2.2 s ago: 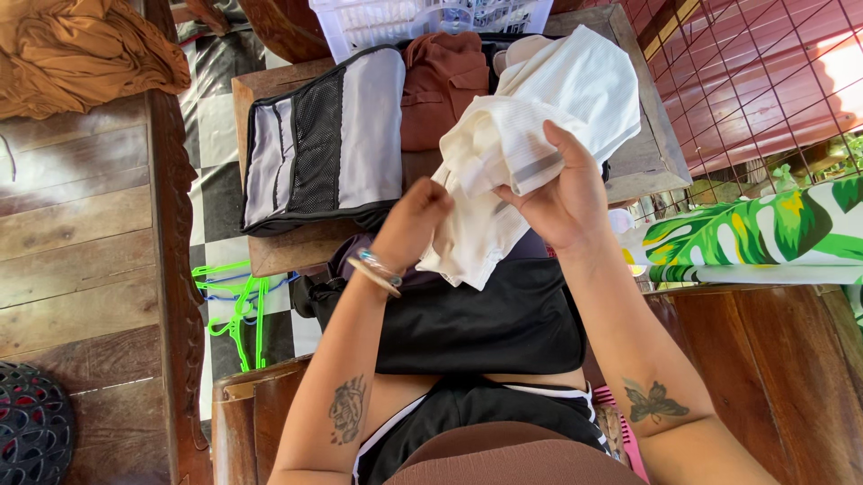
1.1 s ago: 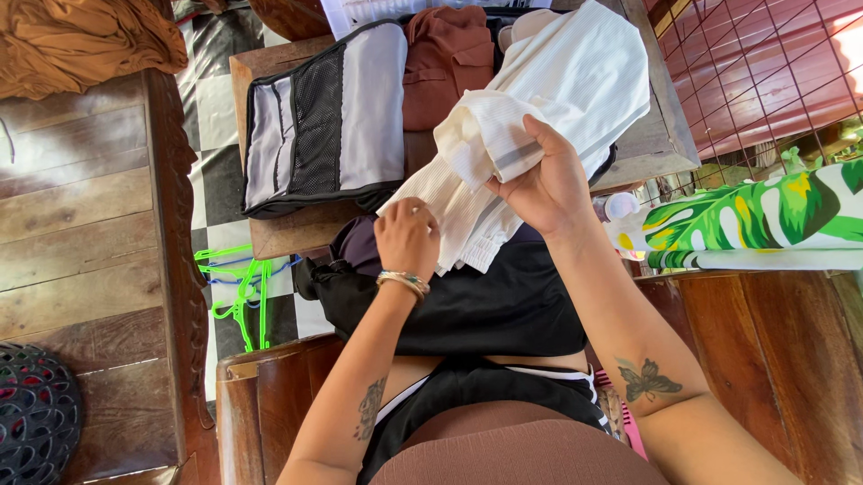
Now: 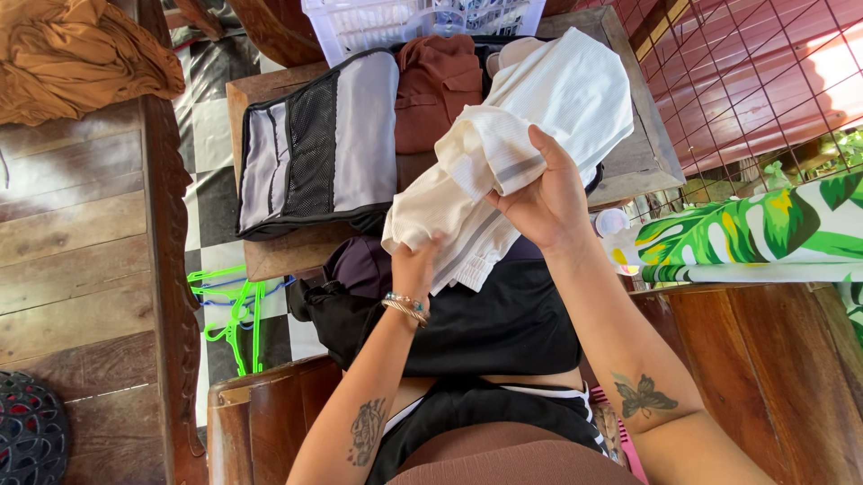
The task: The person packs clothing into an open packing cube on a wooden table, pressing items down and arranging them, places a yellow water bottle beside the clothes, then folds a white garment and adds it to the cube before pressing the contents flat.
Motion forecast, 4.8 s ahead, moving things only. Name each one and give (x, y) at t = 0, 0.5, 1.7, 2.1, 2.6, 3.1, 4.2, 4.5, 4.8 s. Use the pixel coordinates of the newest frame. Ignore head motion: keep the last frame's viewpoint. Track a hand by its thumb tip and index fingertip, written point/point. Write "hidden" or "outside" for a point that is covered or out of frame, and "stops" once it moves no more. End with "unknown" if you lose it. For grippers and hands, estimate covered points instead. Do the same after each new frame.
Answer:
white garment with grey stripe: (512, 158) (519, 157) (523, 158) (523, 164) (520, 177) (520, 160) (492, 162) stops
left hand: (442, 230)/(436, 231) (484, 229)/(473, 226) (441, 236)/(437, 218) (410, 208)/(415, 213) (421, 250)/(395, 197) (450, 217)/(418, 192) (432, 162)/(412, 123) (355, 156)/(325, 154) (324, 168)/(307, 162)
right hand: (534, 132)/(506, 124) (535, 133)/(510, 124) (579, 105)/(545, 92) (469, 243)/(453, 237) (475, 269)/(473, 292) (604, 77)/(632, 49) (640, 152)/(633, 159) (638, 127)/(628, 137) (631, 125)/(623, 128)

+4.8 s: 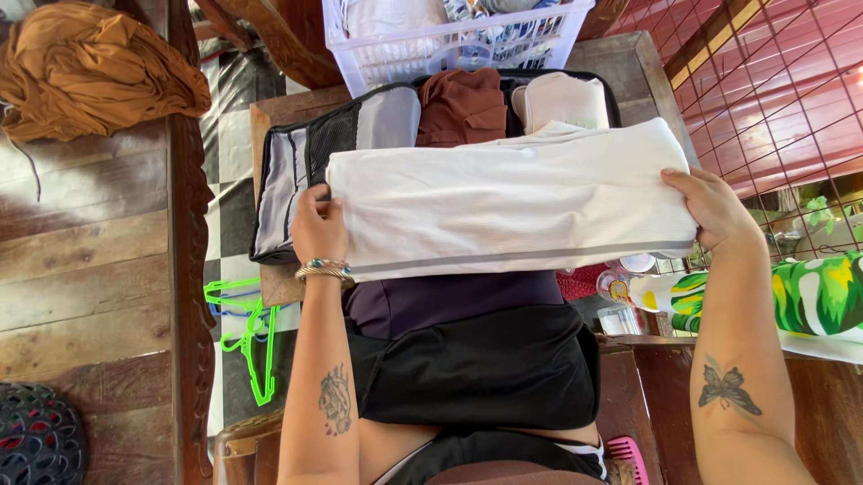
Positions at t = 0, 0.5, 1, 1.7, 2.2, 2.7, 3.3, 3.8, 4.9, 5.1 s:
white garment with grey stripe: (510, 199) (471, 197) (465, 198) (460, 198) (466, 197) (468, 195) (467, 198) (464, 193) (439, 199) (435, 206)
left hand: (343, 196)/(325, 189) (402, 192)/(351, 163) (387, 197)/(379, 181) (357, 154)/(347, 148) (365, 154)/(363, 156) (354, 145)/(345, 154) (450, 165)/(423, 143) (471, 208)/(464, 162) (411, 197)/(381, 191) (419, 208)/(382, 206)
right hand: (663, 169)/(654, 169) (529, 179)/(534, 152) (523, 182)/(522, 160) (504, 178)/(525, 145) (377, 168)/(395, 170) (380, 166)/(390, 160) (569, 190)/(591, 193) (556, 187)/(554, 197) (460, 192)/(482, 158) (471, 193)/(512, 161)

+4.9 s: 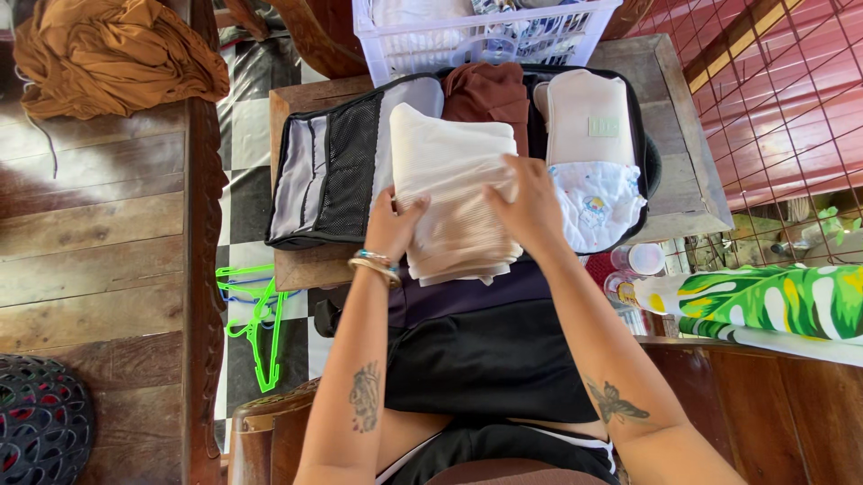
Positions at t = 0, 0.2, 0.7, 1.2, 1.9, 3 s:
white garment with grey stripe: (456, 195) (450, 203) (485, 141) (452, 167) (474, 159) (475, 162)
black and grey packing cube with mesh lid: (378, 159) (378, 159) (378, 159) (378, 159) (369, 117) (369, 125)
left hand: (428, 193)/(397, 186) (435, 204)/(397, 201) (457, 155)/(441, 149) (377, 194)/(347, 194) (308, 183)/(332, 164) (326, 213)/(357, 195)
right hand: (478, 189)/(501, 156) (487, 191)/(528, 161) (504, 150)/(529, 113) (430, 197)/(451, 144) (446, 223)/(435, 188) (434, 161)/(432, 124)

